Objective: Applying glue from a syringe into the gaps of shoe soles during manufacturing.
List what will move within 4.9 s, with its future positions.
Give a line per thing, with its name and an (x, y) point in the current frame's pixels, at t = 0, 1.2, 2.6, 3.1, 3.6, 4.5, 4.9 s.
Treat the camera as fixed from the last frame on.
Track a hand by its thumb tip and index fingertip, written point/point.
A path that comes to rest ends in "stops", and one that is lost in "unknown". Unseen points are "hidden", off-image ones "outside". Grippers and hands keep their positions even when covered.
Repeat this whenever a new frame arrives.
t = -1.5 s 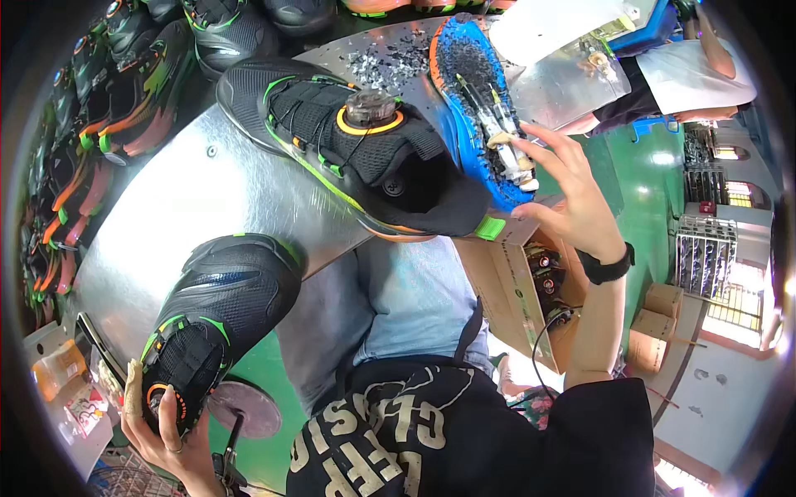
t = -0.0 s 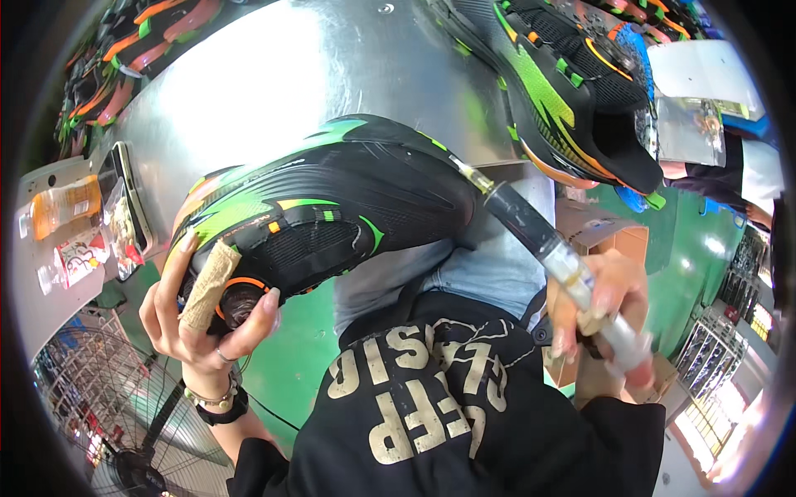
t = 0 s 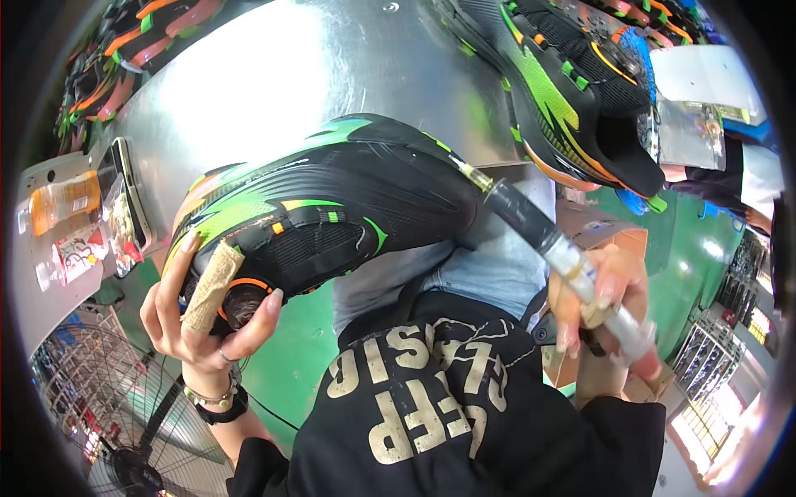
black and green sneaker: (323, 211) (324, 221) (310, 225) (326, 208) (322, 17) (681, 145) (671, 182)
black and green sneaker: (570, 97) (570, 97) (570, 97) (570, 97) (570, 97) (570, 97) (595, 90)
syringe with black liquid: (557, 252) (532, 203) (478, 153) (726, 223) (650, 141) (640, 130) (640, 130)
left hand: (263, 280)/(267, 272) (266, 315)/(214, 269) (270, 310)/(226, 272) (251, 279)/(241, 257) (271, 186)/(205, 82) (448, 62)/outside (313, 141)/(272, 107)
right hand: (656, 396)/(589, 301) (665, 267)/(575, 197) (438, 292)/(466, 198) (687, 343)/(738, 208) (634, 178)/(652, 138) (635, 219)/(664, 208) (636, 229)/(636, 238)

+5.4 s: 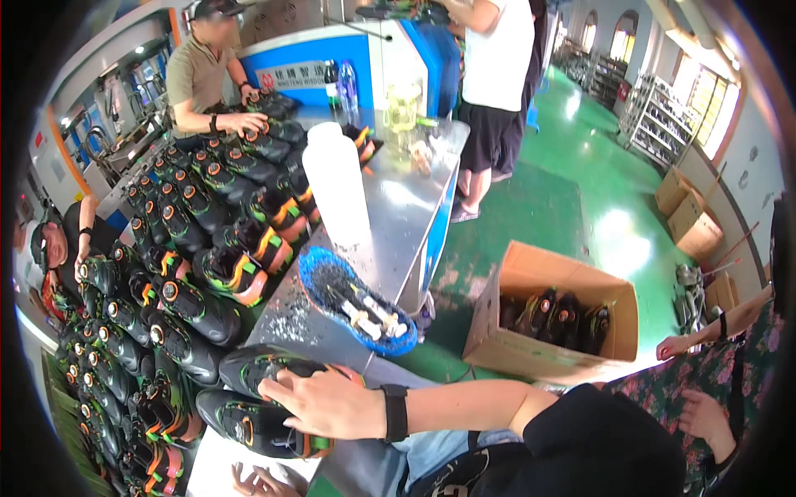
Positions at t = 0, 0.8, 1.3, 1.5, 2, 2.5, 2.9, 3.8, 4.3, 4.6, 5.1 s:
black and green sneaker: (255, 425) (254, 433) (224, 455) (201, 440) (438, 114) (401, 196) stops
black and green sneaker: (280, 370) (271, 370) (208, 386) (151, 327) (475, 74) (429, 172) (424, 163) stops
left hand: (258, 468)/(239, 468) (268, 462)/(244, 456) (270, 471)/(235, 473) (273, 470)/(239, 468) (269, 462)/(238, 457) (277, 464)/(248, 459) (268, 455)/(259, 449) (283, 452)/(275, 444) (271, 464)/(253, 453) (273, 460)/(259, 448) (275, 460)/(260, 446)
right hand: (296, 420)/(268, 384) (291, 421)/(258, 386) (257, 422)/(214, 399) (282, 376)/(187, 326) (504, 117)/(500, 76) (433, 155)/(426, 141) (424, 435)/(417, 440) outside (378, 491)/(369, 496) (376, 496)/outside (370, 493)/(359, 494)

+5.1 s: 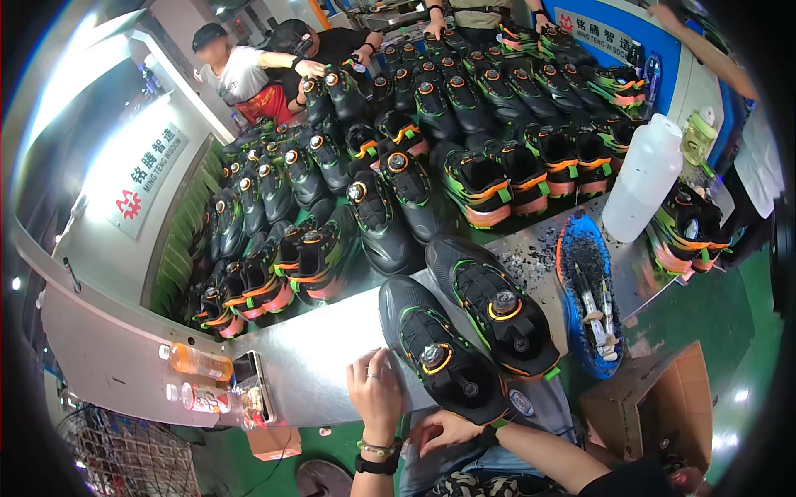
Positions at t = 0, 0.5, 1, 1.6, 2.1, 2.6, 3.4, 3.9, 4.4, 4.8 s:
syringe with clear glue: (608, 316) (608, 316) (608, 316) (608, 316) (608, 316) (608, 316) (613, 318) (638, 309) (657, 334) (654, 346)
black and green sneaker with orange heel: (494, 304) (494, 304) (494, 304) (494, 304) (494, 304) (494, 304) (494, 304) (494, 304) (490, 350) (483, 377)
black and green sneaker with tag: (442, 352) (442, 352) (442, 352) (442, 352) (442, 352) (442, 352) (418, 349) (355, 350) stops
left hand: (385, 370)/(384, 351) (385, 369)/(389, 352) (389, 369)/(392, 355) (388, 366)/(392, 355) (377, 368)/(381, 354) (371, 364)/(369, 352) (448, 402)/(430, 402) (485, 419)/(506, 368) (509, 412)/(536, 397) (514, 451)/(538, 442)
right hand: (423, 453)/(413, 444) (423, 448)/(410, 438) (432, 449)/(414, 437) (432, 437)/(412, 422) (422, 419)/(416, 411) (526, 480)/(517, 470) (611, 366)/(610, 329) (661, 312)/(641, 310) (703, 330)/(662, 339) (700, 338)/(661, 341)

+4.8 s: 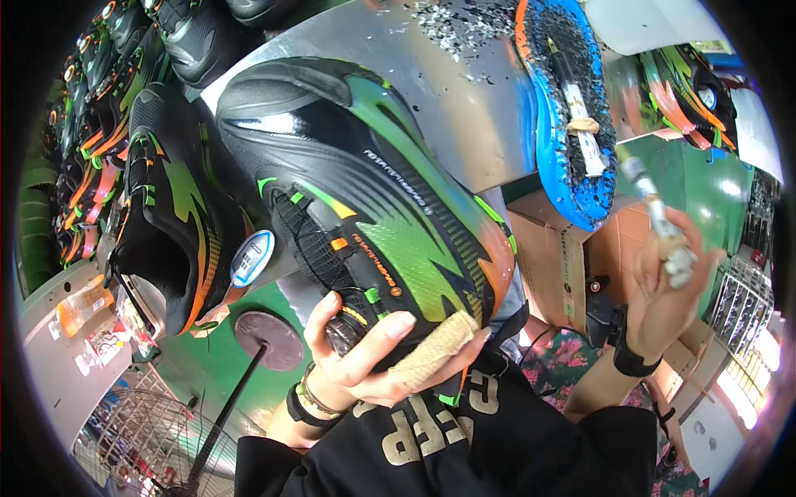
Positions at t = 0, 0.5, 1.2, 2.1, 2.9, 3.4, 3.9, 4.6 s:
syringe with clear glue: (657, 217) (547, 156) (538, 157) (552, 262) (550, 309) (524, 313) (519, 342) (554, 370)
black and green sneaker with orange heel: (373, 211) (367, 199) (371, 192) (387, 217) (335, 281) (337, 317) (302, 297) (352, 282)
left hand: (440, 338)/(477, 335) (451, 355)/(482, 326) (458, 352)/(491, 329) (439, 318)/(485, 322) (465, 311)/(493, 303) (468, 352)/(495, 308) (433, 294)/(480, 308) (401, 352)/(430, 383)
right hand: (718, 249)/(665, 214) (735, 221)/(592, 243) (723, 187)/(588, 228) (695, 294)/(574, 327) (620, 323)/(551, 341) (545, 344)/(519, 349) (585, 369)/(523, 380) (676, 399)/(585, 453)

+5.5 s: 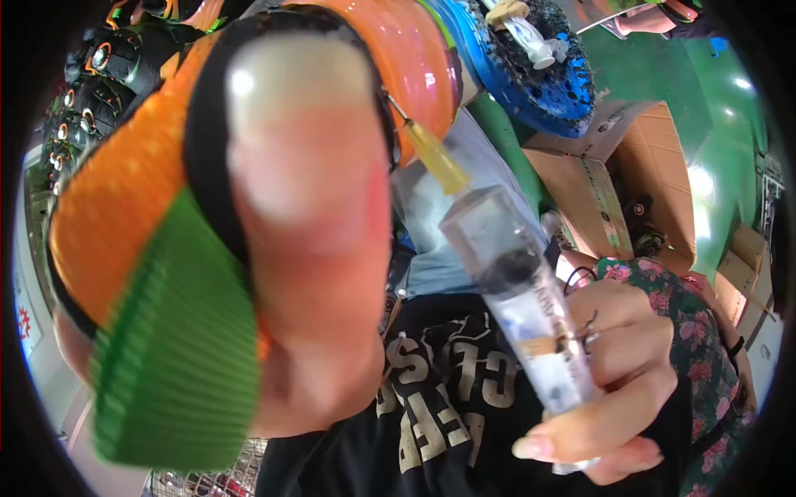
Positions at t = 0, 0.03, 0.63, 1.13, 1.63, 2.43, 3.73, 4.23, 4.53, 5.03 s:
syringe with clear glue: (525, 317) (518, 312) (448, 282) (572, 203) (643, 149) (603, 96) (632, 104) (610, 103) (592, 99) (608, 107)
black and green sneaker with orange heel: (236, 162) (222, 140) (301, 76) (256, 96) (221, 150) (348, 4) stops
black and green sneaker with tag: (186, 237) (186, 237) (186, 237) (186, 237) (186, 237) (186, 237) (178, 243) (212, 233) (242, 195) (241, 248)
left hand: (176, 157)/(141, 211) (171, 133)/(122, 183) (183, 144)/outside (173, 75)/(142, 24) (78, 329)/(28, 241) (256, 314)/(168, 271) (171, 305)/(181, 279) (206, 294)/(202, 238) (292, 253)/(260, 208) (288, 289)/(286, 245)
right hand: (649, 472)/(530, 446) (629, 482)/(515, 439) (471, 402)/(443, 344) (589, 394)/(528, 291) (707, 265)/(622, 185) (664, 106)/(601, 120) (702, 134)/(645, 120) (651, 111)/(592, 130) (627, 117)/(579, 136) (649, 124)/(590, 135)

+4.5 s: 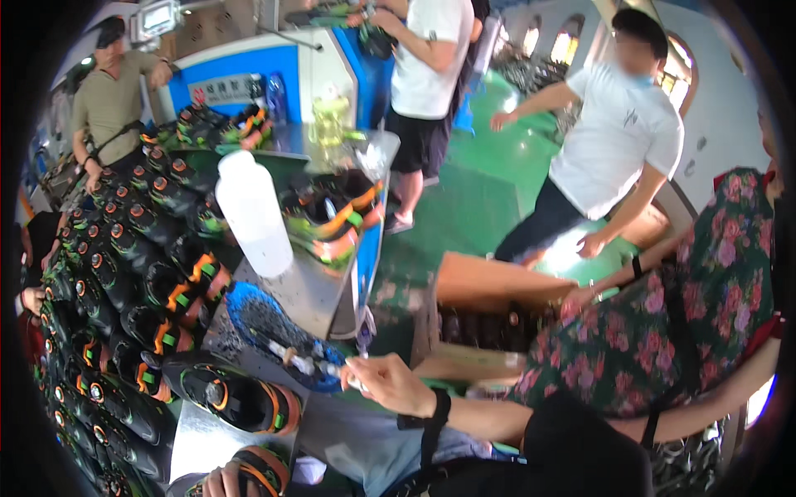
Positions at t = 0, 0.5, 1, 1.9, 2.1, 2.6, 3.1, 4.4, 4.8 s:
syringe with clear glue: (336, 372) (345, 367) (372, 373) (329, 453) (326, 453) (335, 452) (332, 453) (278, 475) (288, 482)
black and green sneaker with tag: (236, 478) outside (243, 489) outside outside (243, 494) (240, 472) (247, 485) (250, 485)
left hand: (270, 495)/(246, 478) outside/(266, 493) outside/(267, 483) outside/(299, 490) outside/(297, 495) (303, 496)/(288, 493) outside/(261, 486) (209, 456)/(208, 466) (208, 452)/(211, 465)
right hand: (351, 366)/(349, 387) (360, 357)/(354, 381) (388, 380)/(385, 379) (343, 414)/(355, 465) (336, 419)/(351, 462) (343, 415)/(359, 462) (346, 411)/(349, 463) (301, 479)/(303, 491) (312, 492)/outside

